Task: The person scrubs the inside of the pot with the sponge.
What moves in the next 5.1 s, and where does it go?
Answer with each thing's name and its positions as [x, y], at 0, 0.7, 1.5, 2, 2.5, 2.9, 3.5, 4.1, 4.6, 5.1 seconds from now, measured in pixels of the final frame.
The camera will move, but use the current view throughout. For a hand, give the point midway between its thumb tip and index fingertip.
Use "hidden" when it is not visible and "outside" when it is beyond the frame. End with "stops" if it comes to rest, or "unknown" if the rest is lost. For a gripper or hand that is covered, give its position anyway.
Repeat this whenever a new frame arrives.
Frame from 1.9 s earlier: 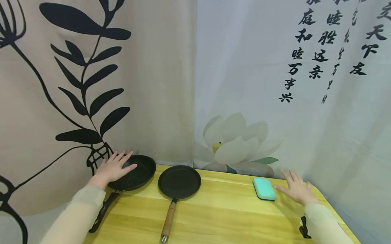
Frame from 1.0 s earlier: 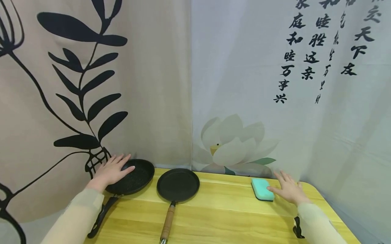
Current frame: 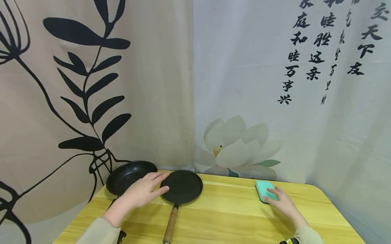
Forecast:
small flat black pan with wooden handle: [181, 188] [181, 188] [181, 188] [182, 187] [182, 188] [185, 188] [191, 188] [198, 189] [209, 191] [212, 192]
left hand: [166, 180] [171, 197] [172, 210] [173, 214] [174, 215] [177, 215] [183, 216] [193, 218] [203, 220] [207, 220]
right hand: [261, 193] [261, 194] [264, 197] [266, 199] [267, 197] [267, 196] [265, 192] [264, 188] stops

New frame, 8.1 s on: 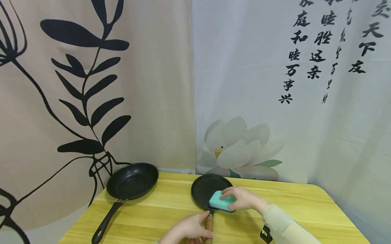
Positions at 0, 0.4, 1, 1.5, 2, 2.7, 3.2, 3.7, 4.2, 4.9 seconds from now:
small flat black pan with wooden handle: [208, 192] [208, 191] [207, 189] [207, 188] [207, 187] [208, 185] [211, 180] [206, 204] [206, 203] [205, 200]
turquoise sponge: [222, 201] [220, 201] [215, 200] [214, 201] [211, 200] [209, 198] [205, 196] [202, 192] [200, 188] [201, 184]
right hand: [221, 202] [218, 202] [215, 203] [212, 204] [210, 203] [206, 202] [201, 200] [198, 197] [196, 192] [198, 188]

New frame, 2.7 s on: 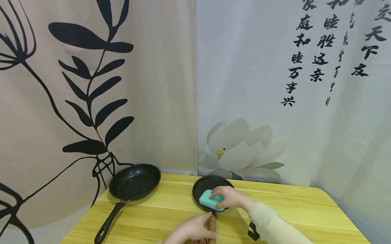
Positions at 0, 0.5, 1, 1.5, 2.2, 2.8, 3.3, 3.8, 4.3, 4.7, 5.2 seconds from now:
small flat black pan with wooden handle: [210, 186] [213, 182] [208, 205] [208, 204] [207, 202] [208, 199] [209, 196] stops
turquoise sponge: [211, 200] [207, 197] [204, 193] [202, 189] [203, 185] [206, 182] [212, 182] [217, 184] [218, 185] [218, 188] [218, 190]
right hand: [208, 203] [203, 201] [200, 198] [198, 194] [200, 189] [202, 186] [208, 185] [213, 186] [214, 187] [214, 190] [214, 193]

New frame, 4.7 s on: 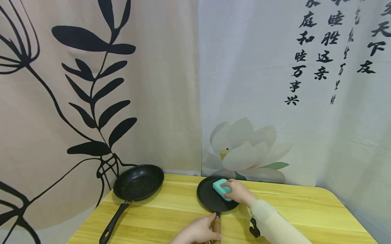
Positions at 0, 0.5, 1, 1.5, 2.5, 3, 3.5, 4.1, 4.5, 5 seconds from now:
small flat black pan with wooden handle: [213, 196] [212, 195] [210, 195] [209, 194] [206, 193] [214, 182] [216, 182] [216, 181] [213, 207] [214, 206]
turquoise sponge: [222, 188] [221, 191] [221, 193] [220, 195] [218, 196] [214, 196] [210, 197] [209, 194] [208, 192] [208, 189]
right hand: [218, 191] [218, 194] [217, 197] [216, 199] [214, 200] [210, 200] [207, 201] [205, 199] [204, 196] [205, 194]

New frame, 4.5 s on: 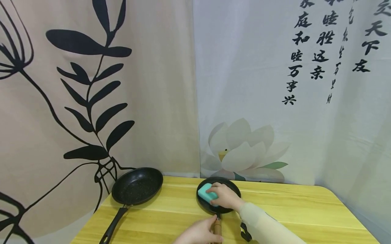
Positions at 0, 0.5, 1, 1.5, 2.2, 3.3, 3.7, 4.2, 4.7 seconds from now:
small flat black pan with wooden handle: [213, 209] [214, 207] [214, 204] [213, 202] [214, 198] [213, 197] [210, 196] [207, 195] [212, 184]
turquoise sponge: [207, 193] [207, 191] [208, 188] [211, 186] [218, 185] [221, 191] [220, 195] [218, 197] [215, 198]
right hand: [204, 198] [205, 195] [205, 192] [208, 190] [215, 189] [218, 195] [217, 200] [215, 202] [211, 202]

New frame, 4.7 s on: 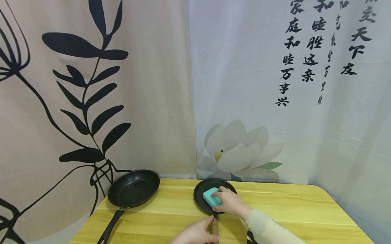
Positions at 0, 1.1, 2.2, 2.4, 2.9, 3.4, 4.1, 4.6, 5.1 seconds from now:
small flat black pan with wooden handle: [209, 184] [213, 183] [212, 208] [212, 207] [211, 204] [211, 203] [210, 200] stops
turquoise sponge: [212, 198] [207, 197] [204, 192] [204, 190] [205, 188] [207, 187] [213, 189] [217, 192] [219, 191]
right hand: [208, 203] [203, 203] [200, 196] [200, 194] [201, 192] [203, 191] [208, 192] [213, 196] [215, 193]

